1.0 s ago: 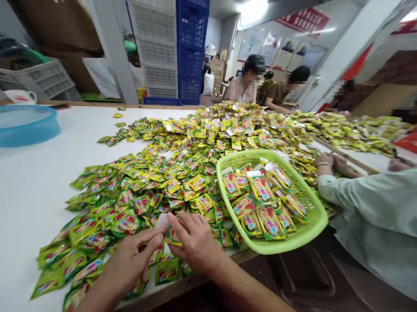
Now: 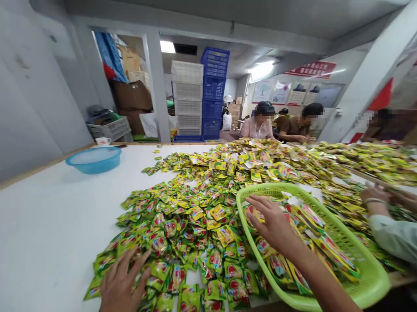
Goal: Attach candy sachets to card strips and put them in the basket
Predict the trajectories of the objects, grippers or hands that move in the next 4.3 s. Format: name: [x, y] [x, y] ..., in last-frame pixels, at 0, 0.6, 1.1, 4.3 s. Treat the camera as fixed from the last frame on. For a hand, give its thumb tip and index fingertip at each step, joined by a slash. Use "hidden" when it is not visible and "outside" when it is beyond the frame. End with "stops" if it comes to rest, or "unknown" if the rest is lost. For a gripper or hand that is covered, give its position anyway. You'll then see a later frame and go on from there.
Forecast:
heap of green and yellow candy sachets: [176, 162] [176, 162] [176, 162] [188, 159]
left hand: [145, 265]/[149, 250] [130, 274]/[122, 250] [144, 256]/[143, 236] unknown
right hand: [251, 211]/[245, 198] [213, 260]/[217, 236] [212, 238]/[210, 222] [192, 154]/[196, 151]

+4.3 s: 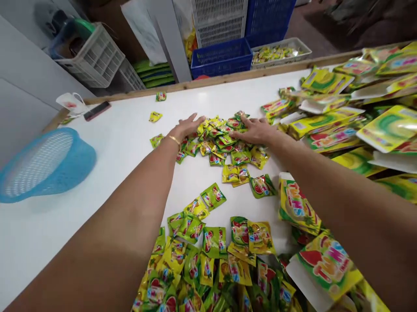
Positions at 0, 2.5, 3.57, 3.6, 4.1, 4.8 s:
bunch of open yellow candy boxes: [319, 117] [373, 224] hidden hidden hidden hidden
right hand: [228, 134]/[239, 116] outside unknown

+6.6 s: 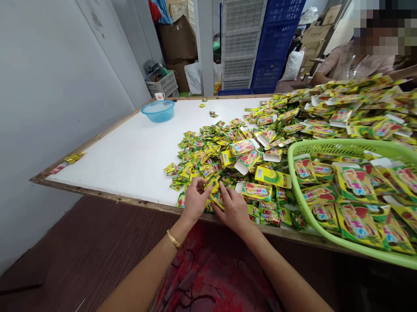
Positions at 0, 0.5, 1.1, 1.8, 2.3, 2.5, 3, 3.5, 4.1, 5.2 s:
yellow watermelon candy box: [218, 201] [220, 201] [221, 199] [228, 201] [232, 200] [267, 183] [319, 187] stops
yellow watermelon candy box: [255, 191] [255, 191] [255, 191] [255, 191] [255, 191] [255, 191] [247, 190] [249, 193] [236, 200] [231, 202]
small bunch of yellow candy sachets: [210, 186] [213, 192] [216, 194] hidden hidden hidden hidden hidden hidden hidden
small bunch of yellow candy sachets: hidden hidden hidden hidden hidden hidden hidden [234, 206] [223, 180] [224, 187]
left hand: [211, 186]/[207, 183] [214, 191]/[207, 196] [220, 195]/[216, 202] [223, 196]/[222, 206] [235, 201]/[234, 210] [217, 178]/[223, 180] [208, 170]/[209, 173] [235, 213]/[234, 209] [225, 179]/[217, 181] [228, 188]/[227, 185]
right hand: [213, 202]/[219, 182] [214, 203]/[219, 183] [216, 202]/[226, 180] [224, 206]/[229, 190] [227, 205]/[232, 189] [264, 187]/[276, 171] [243, 196]/[243, 182] [245, 197]/[247, 179] [231, 202]/[235, 184] [228, 203]/[232, 182]

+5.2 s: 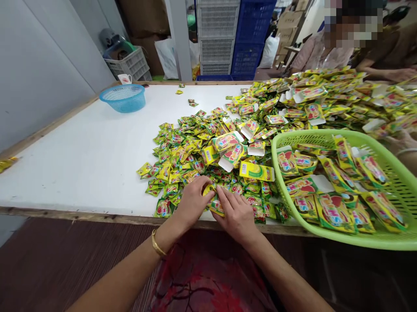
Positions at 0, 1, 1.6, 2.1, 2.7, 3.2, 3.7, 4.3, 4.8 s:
yellow watermelon candy box: [218, 205] [259, 183] [310, 191] stops
yellow candy box with barcode: [257, 172] [257, 172] [257, 172] [257, 172] [257, 172] [257, 172] [257, 171] [220, 192] [212, 198]
small bunch of yellow candy sachets: hidden hidden [198, 206] [201, 202] [220, 198] [224, 195] [209, 195] [195, 192] [195, 191]
left hand: [214, 191]/[212, 188] [210, 176]/[217, 170] [195, 207]/[200, 201] [200, 202]/[207, 196] [220, 197]/[222, 191] [230, 193]/[229, 186] [217, 190]/[214, 194] [203, 189]/[200, 188] [202, 188]/[200, 186]
right hand: [214, 207]/[217, 185] [256, 187]/[270, 165] [214, 190]/[209, 182] [211, 202]/[210, 199] [222, 196]/[222, 196] [230, 191]/[232, 192] [232, 185]/[233, 177] [226, 199]/[232, 183] [212, 205]/[207, 186]

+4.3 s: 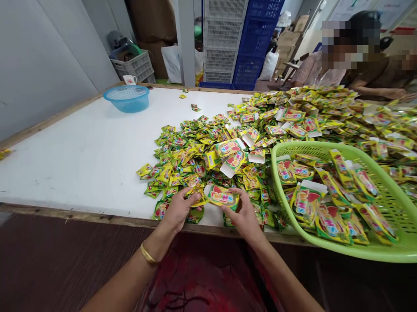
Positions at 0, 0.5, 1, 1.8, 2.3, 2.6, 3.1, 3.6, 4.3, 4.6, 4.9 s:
yellow candy box with barcode: [222, 197] [213, 202] [213, 204] [215, 210] [214, 213] [214, 208] [218, 207] [298, 160] [289, 164] stops
yellow watermelon candy box: hidden hidden hidden hidden hidden hidden hidden hidden [233, 183] [239, 185] [254, 183]
yellow watermelon candy box: [230, 147] [230, 147] [230, 147] [230, 147] [230, 147] [230, 147] [230, 147] [230, 147] [232, 180] [232, 196] [244, 191]
small bunch of yellow candy sachets: [196, 195] [196, 194] [204, 190] [206, 198] hidden hidden hidden hidden hidden hidden hidden
small bunch of yellow candy sachets: hidden hidden hidden hidden hidden hidden hidden hidden [199, 186] [198, 178] [192, 180]
left hand: [205, 193]/[201, 191] [203, 192]/[200, 189] [205, 190]/[207, 184] [213, 201]/[214, 197] [211, 202]/[214, 203] [211, 202]/[210, 202] [230, 211]/[226, 216] [203, 184]/[206, 184] [198, 189]/[198, 181] [198, 178]/[197, 188] [193, 180]/[188, 188]
right hand: [227, 204]/[233, 188] [211, 209]/[207, 190] [210, 208]/[211, 189] [211, 213]/[211, 191] [209, 216]/[213, 191] [213, 213]/[218, 189] [214, 213]/[220, 189] [270, 160]/[268, 145] [229, 189]/[237, 178] [231, 193]/[243, 171] [244, 186]/[258, 167]

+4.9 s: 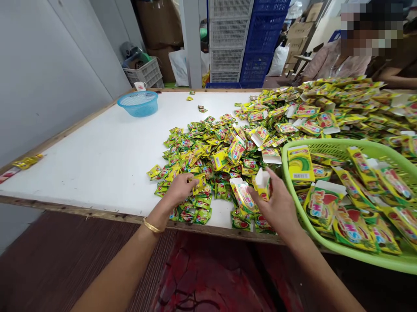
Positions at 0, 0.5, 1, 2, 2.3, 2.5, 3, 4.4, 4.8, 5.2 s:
yellow watermelon candy box: [262, 184] [221, 201] [215, 202] [216, 208] [217, 205] [220, 206] [230, 206] [326, 170] stops
yellow watermelon candy box: [243, 196] [243, 196] [243, 196] [243, 196] [243, 196] [243, 196] [243, 196] [222, 191] [221, 197] [217, 203]
small bunch of yellow candy sachets: [199, 181] [202, 189] [206, 185] [210, 196] hidden hidden hidden hidden hidden hidden
left hand: [200, 181]/[196, 189] [204, 190]/[202, 193] [206, 185]/[206, 181] [215, 195]/[218, 198] [212, 197]/[214, 195] [217, 201]/[219, 202] [239, 213]/[239, 209] [213, 206]/[213, 200] [187, 182]/[187, 176] [186, 187]/[187, 178]
right hand: [252, 187]/[266, 167] [217, 211]/[223, 186] [212, 207]/[217, 186] [214, 211]/[216, 189] [214, 210]/[218, 186] [216, 210]/[220, 188] [216, 215]/[223, 190] [226, 196]/[232, 176] [225, 205]/[227, 185] [220, 209]/[220, 192]

